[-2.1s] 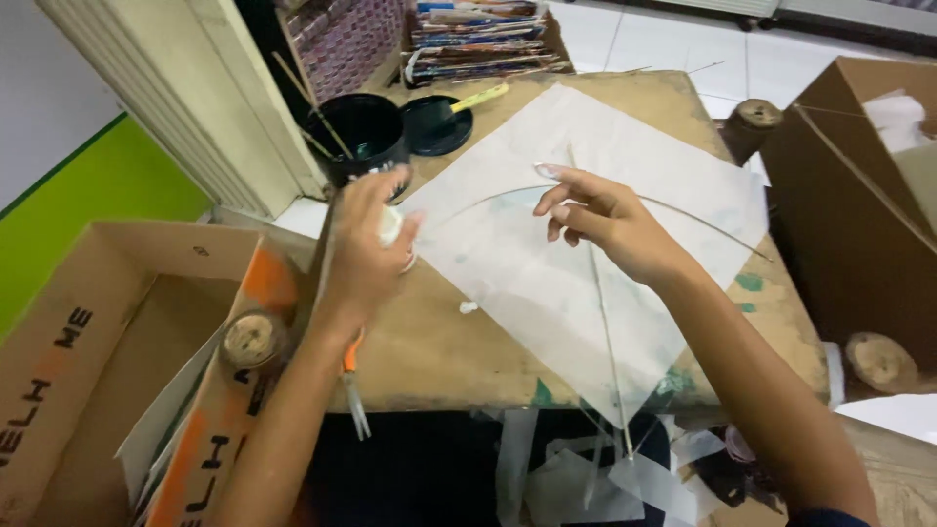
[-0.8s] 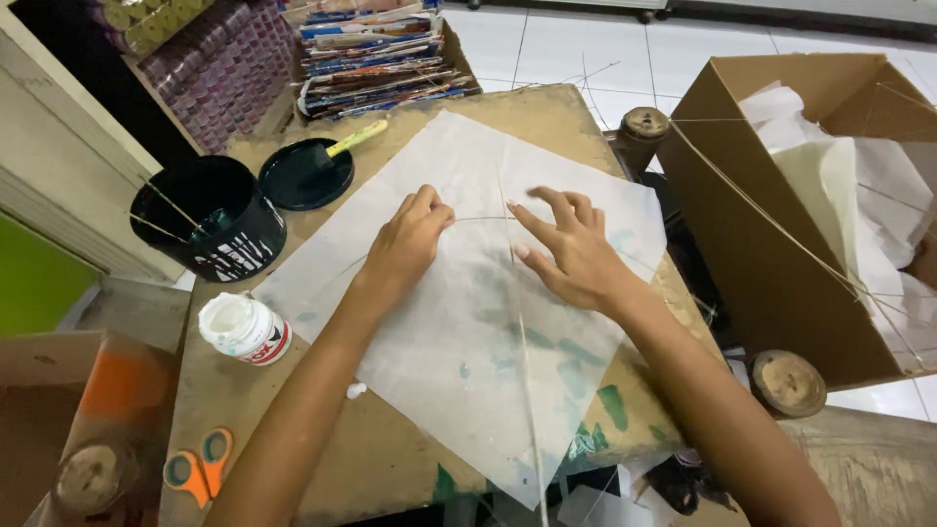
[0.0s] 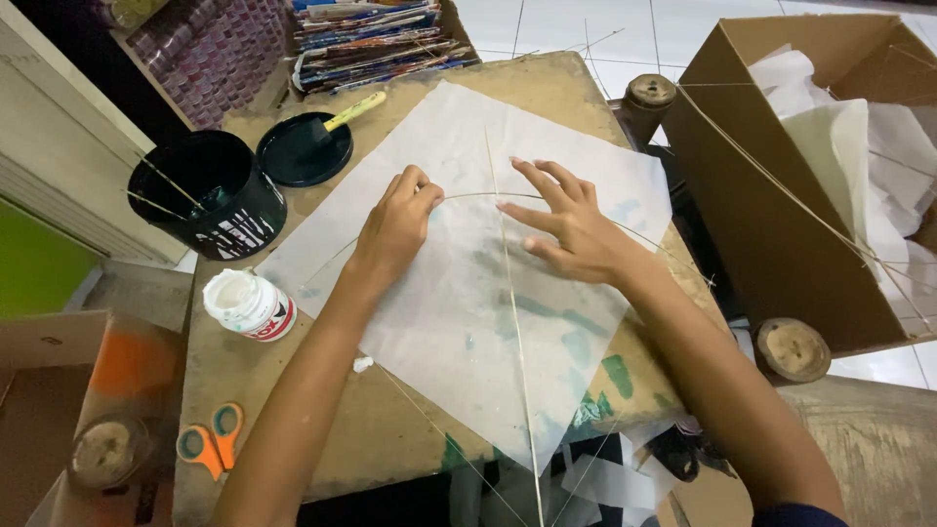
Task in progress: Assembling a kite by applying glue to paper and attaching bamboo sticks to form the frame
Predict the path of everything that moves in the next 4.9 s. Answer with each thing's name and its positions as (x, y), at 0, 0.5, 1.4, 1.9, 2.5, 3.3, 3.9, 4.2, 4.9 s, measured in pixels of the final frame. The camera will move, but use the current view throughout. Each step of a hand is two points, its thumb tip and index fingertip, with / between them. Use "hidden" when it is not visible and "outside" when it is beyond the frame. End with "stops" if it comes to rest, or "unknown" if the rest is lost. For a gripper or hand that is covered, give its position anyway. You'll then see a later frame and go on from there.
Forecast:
right hand: (520, 245)/(502, 211) (547, 205)/(507, 209) (538, 243)/(499, 225) (525, 242)/(502, 227) (549, 270)/(508, 271) (556, 240)/(510, 227) (551, 227)/(500, 213) (555, 231)/(509, 188) (488, 181)/(498, 149)

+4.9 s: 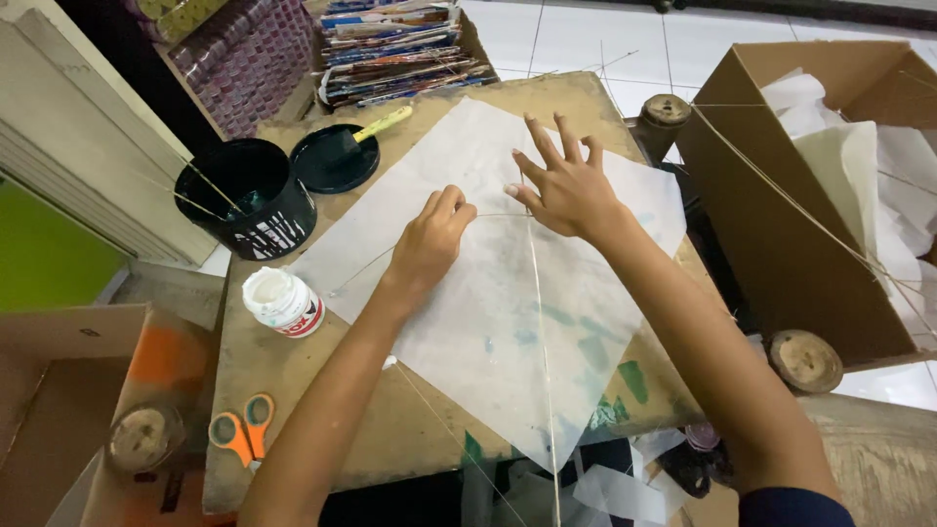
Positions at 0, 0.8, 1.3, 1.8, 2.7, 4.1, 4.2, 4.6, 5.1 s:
bamboo kite frame: (539, 299) (538, 296) (531, 297) (522, 294) (534, 296) (537, 295) (536, 294) (516, 264) (488, 235)
left hand: (471, 210)/(465, 225) (470, 208)/(466, 221) (462, 206)/(459, 219) (458, 203)/(457, 216) (471, 209)/(465, 219) (465, 208)/(465, 221) (467, 207)/(465, 220) (446, 184)/(454, 181) (452, 136)/(448, 140)
right hand: (511, 190)/(520, 160) (521, 184)/(520, 158) (546, 272)/(525, 242) (542, 324)/(517, 279) (509, 185)/(520, 151) (499, 200)/(515, 177) (502, 190)/(516, 168) (601, 189)/(612, 140) (711, 222)/(675, 173)

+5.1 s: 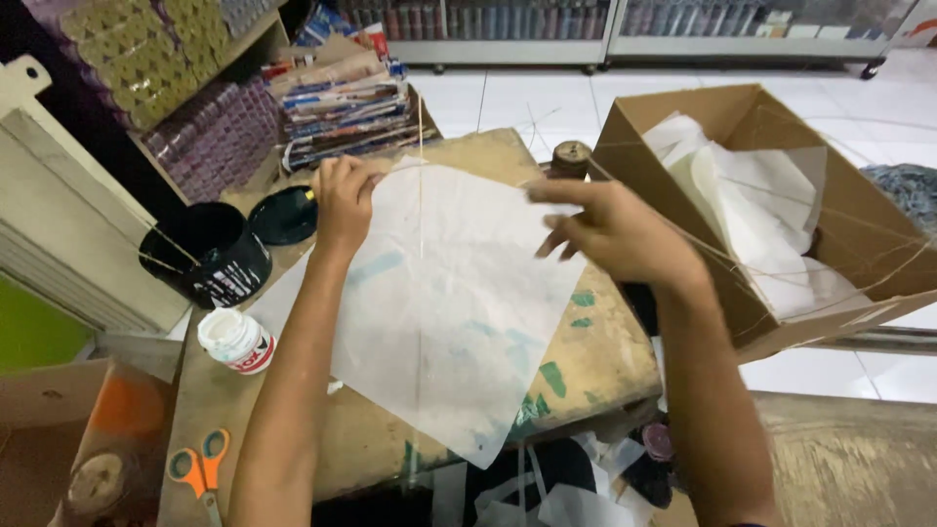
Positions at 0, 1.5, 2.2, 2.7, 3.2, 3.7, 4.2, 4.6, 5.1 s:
bamboo kite frame: (420, 256) (339, 297) (463, 224) (404, 178) (437, 219) (431, 235) (446, 264) (453, 277) (449, 279)
left hand: (382, 176)/(380, 180) (362, 266)/(373, 176) (214, 175)/(258, 127) (104, 170)/(155, 142) (240, 212)/(272, 201) (253, 234)/(284, 235) (295, 258)/(304, 266) (304, 268)/(305, 274) (305, 271)/(304, 272)
right hand: (554, 218)/(528, 185) (416, 218)/(427, 90) (436, 163)/(536, 58) (569, 139)/(619, 74) (578, 140)/(579, 100) (570, 170)/(565, 135) (566, 189)/(561, 161) (566, 207)/(561, 179) (570, 216)/(556, 177)

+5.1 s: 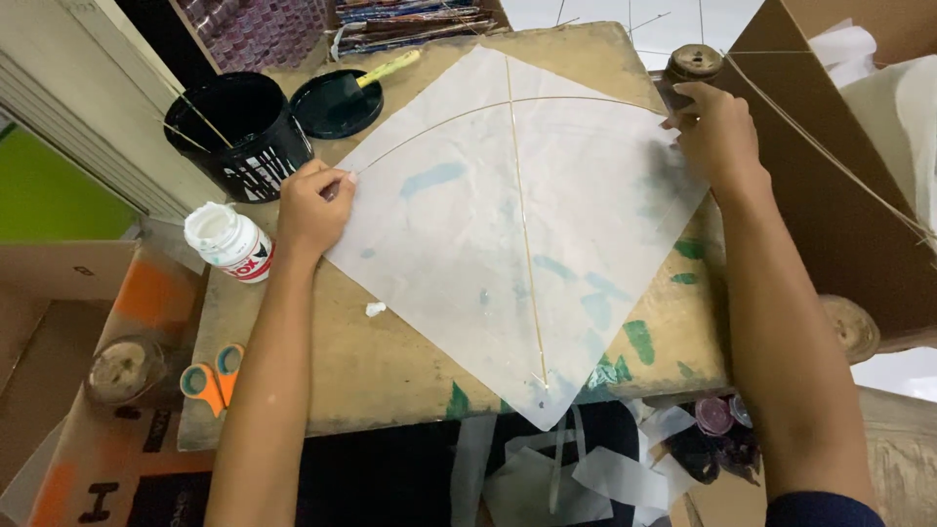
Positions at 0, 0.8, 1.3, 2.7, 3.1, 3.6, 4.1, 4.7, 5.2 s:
right hand: (689, 142)/(681, 85) (677, 139)/(670, 99) (674, 147)/(668, 102) (667, 139)/(673, 94) (671, 139)/(672, 93) (672, 138)/(669, 96) (675, 136)/(671, 92) (671, 141)/(667, 96) (669, 133)/(666, 94)

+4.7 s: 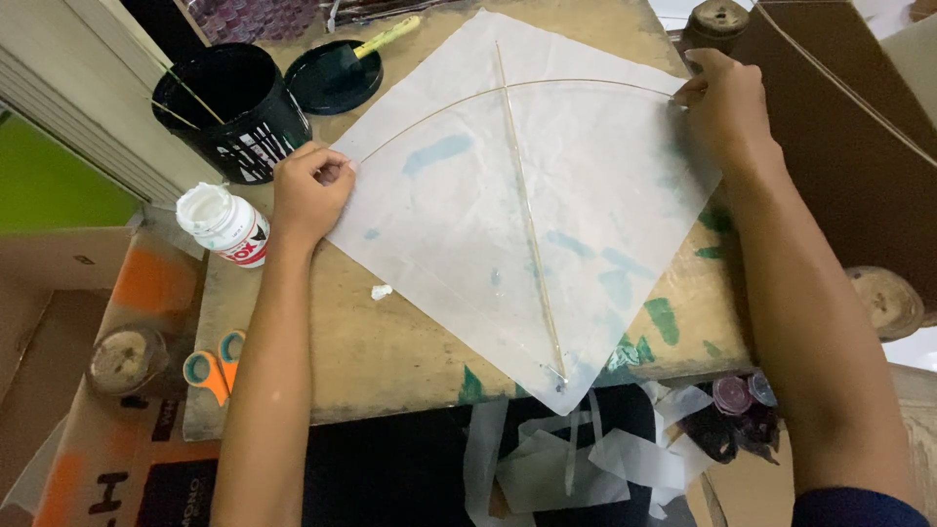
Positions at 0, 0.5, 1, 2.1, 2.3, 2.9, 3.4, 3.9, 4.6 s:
left hand: (349, 168)/(348, 168) (348, 165)/(347, 166) (346, 165)/(346, 164) (352, 168)/(348, 167) (354, 168)/(348, 168) (356, 171)/(349, 160) (354, 158)/(354, 136) (454, 157)/(470, 116) (490, 171)/(511, 119)
right hand: (696, 103)/(692, 53) (694, 94)/(692, 50) (694, 103)/(691, 53) (686, 105)/(692, 55) (694, 103)/(692, 56) (693, 100)/(692, 53) (577, 135)/(554, 91) (551, 161)/(520, 124) (573, 150)/(546, 82)

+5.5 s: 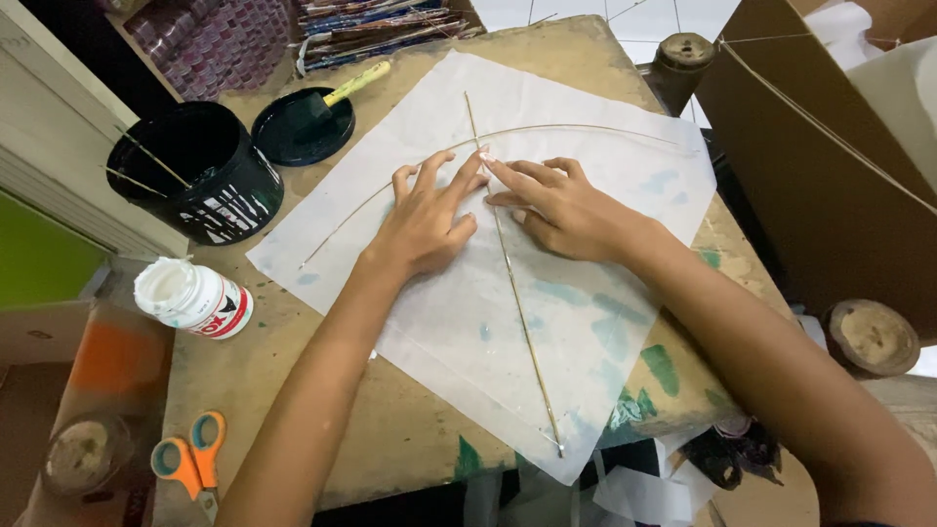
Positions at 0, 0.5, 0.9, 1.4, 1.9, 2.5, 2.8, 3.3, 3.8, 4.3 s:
right hand: (526, 215)/(490, 153) (524, 215)/(494, 157) (520, 222)/(484, 170) (533, 232)/(479, 187) (540, 237)/(482, 189) (564, 256)/(487, 226) (566, 274)/(480, 246) (558, 261)/(497, 231) (555, 286)/(498, 253) (561, 299)/(499, 275)

